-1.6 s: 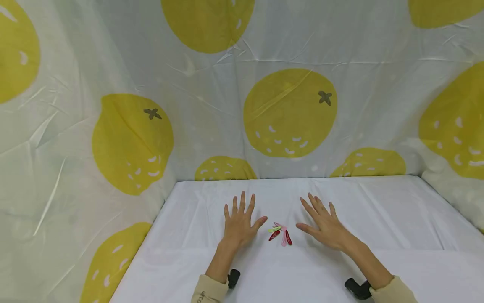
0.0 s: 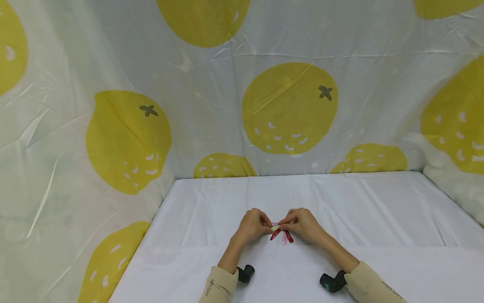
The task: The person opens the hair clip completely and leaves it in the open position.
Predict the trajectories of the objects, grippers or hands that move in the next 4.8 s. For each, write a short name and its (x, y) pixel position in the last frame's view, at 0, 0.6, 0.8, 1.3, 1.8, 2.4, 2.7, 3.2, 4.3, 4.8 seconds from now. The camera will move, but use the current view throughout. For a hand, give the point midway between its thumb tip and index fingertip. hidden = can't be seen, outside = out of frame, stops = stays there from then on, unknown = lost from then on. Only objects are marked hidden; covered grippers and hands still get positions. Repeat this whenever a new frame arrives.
light green hair clip: (275, 227) (276, 224) (277, 217) (276, 213) (277, 211) (278, 204) (278, 197) stops
left hand: (267, 231) (266, 226) (268, 220) (266, 215) (267, 213) (268, 205) (268, 197) (268, 195) (267, 221) (268, 229)
right hand: (274, 227) (276, 222) (279, 218) (278, 216) (279, 213) (280, 206) (280, 200) (280, 197) (283, 220) (280, 230)

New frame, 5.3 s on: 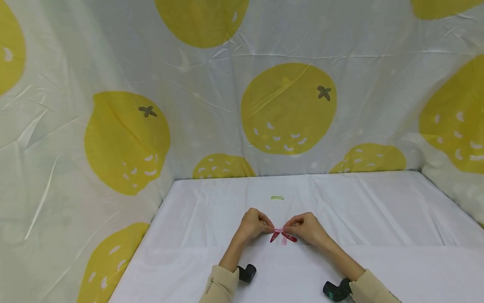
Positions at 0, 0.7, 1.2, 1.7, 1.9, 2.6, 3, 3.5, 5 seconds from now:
pink hair clip: (278, 230) (277, 220) (279, 221) (279, 222) (279, 220) (277, 215) (280, 216) (279, 212) (280, 211)
left hand: (268, 231) (267, 223) (268, 227) (272, 227) (274, 224) (270, 213) stops
right hand: (280, 231) (278, 221) (279, 221) (277, 221) (276, 221) (276, 224) (279, 226) (279, 216) (281, 216)

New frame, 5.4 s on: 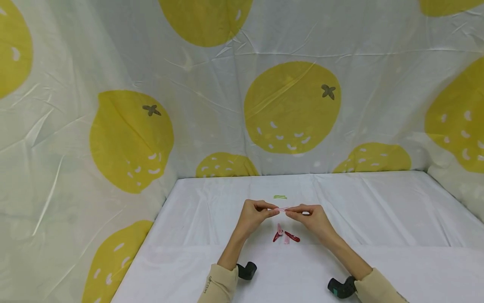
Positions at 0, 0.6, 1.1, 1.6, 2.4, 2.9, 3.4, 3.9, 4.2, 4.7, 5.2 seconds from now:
red hair clip: (293, 237) (293, 237) (293, 237) (293, 237) (293, 237) (293, 237) (292, 237) (289, 235) (289, 236) (283, 224) (283, 221)
left hand: (274, 211) (274, 212) (271, 202) (272, 200) (266, 216) (275, 231) (277, 235) (278, 234) (277, 232) (271, 223) (271, 220)
right hand: (282, 214) (283, 212) (280, 204) (281, 202) (288, 211) (288, 237) (289, 238) (285, 235) (284, 236) (284, 231) (282, 225)

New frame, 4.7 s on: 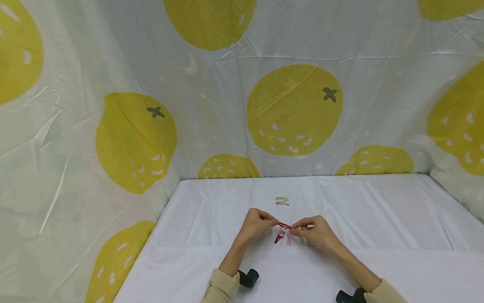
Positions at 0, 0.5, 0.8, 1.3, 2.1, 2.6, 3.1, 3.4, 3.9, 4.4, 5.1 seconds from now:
red hair clip: (285, 226) (285, 222) (286, 218) (287, 218) (287, 222) (288, 230) (285, 218) (287, 220) (288, 220) (286, 219) (283, 211)
left hand: (273, 224) (273, 221) (274, 219) (276, 219) (279, 225) (282, 234) (281, 220) (284, 222) (281, 219) (277, 218) (273, 212)
right hand: (286, 232) (284, 226) (287, 221) (288, 220) (288, 225) (285, 229) (281, 230) (281, 232) (285, 225) (285, 225) (285, 214)

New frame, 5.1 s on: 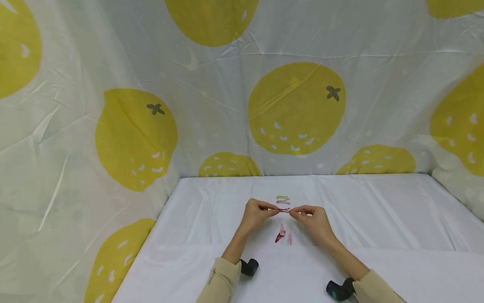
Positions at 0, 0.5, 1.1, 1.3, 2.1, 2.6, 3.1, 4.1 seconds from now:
pink hair clip: (282, 230) (282, 230) (282, 230) (282, 230) (282, 230) (280, 228) (282, 225) (284, 216)
left hand: (274, 211) (272, 206) (272, 206) (272, 207) (275, 229) (273, 229) (272, 226) (272, 216)
right hand: (286, 213) (284, 207) (285, 209) (284, 209) (279, 233) (280, 233) (283, 226) (285, 217)

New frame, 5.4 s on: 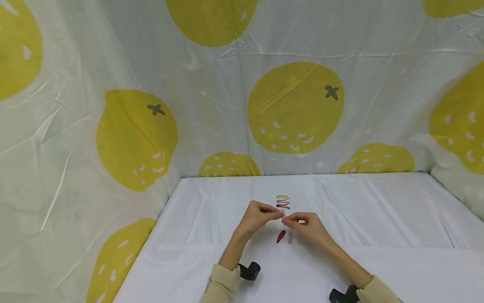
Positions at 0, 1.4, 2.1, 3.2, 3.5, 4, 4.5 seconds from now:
left hand: (278, 216) (277, 220) (278, 219) (275, 214) (273, 210) (273, 211) (266, 223)
right hand: (280, 222) (284, 220) (284, 218) (285, 214) (284, 212) (285, 212) (291, 219)

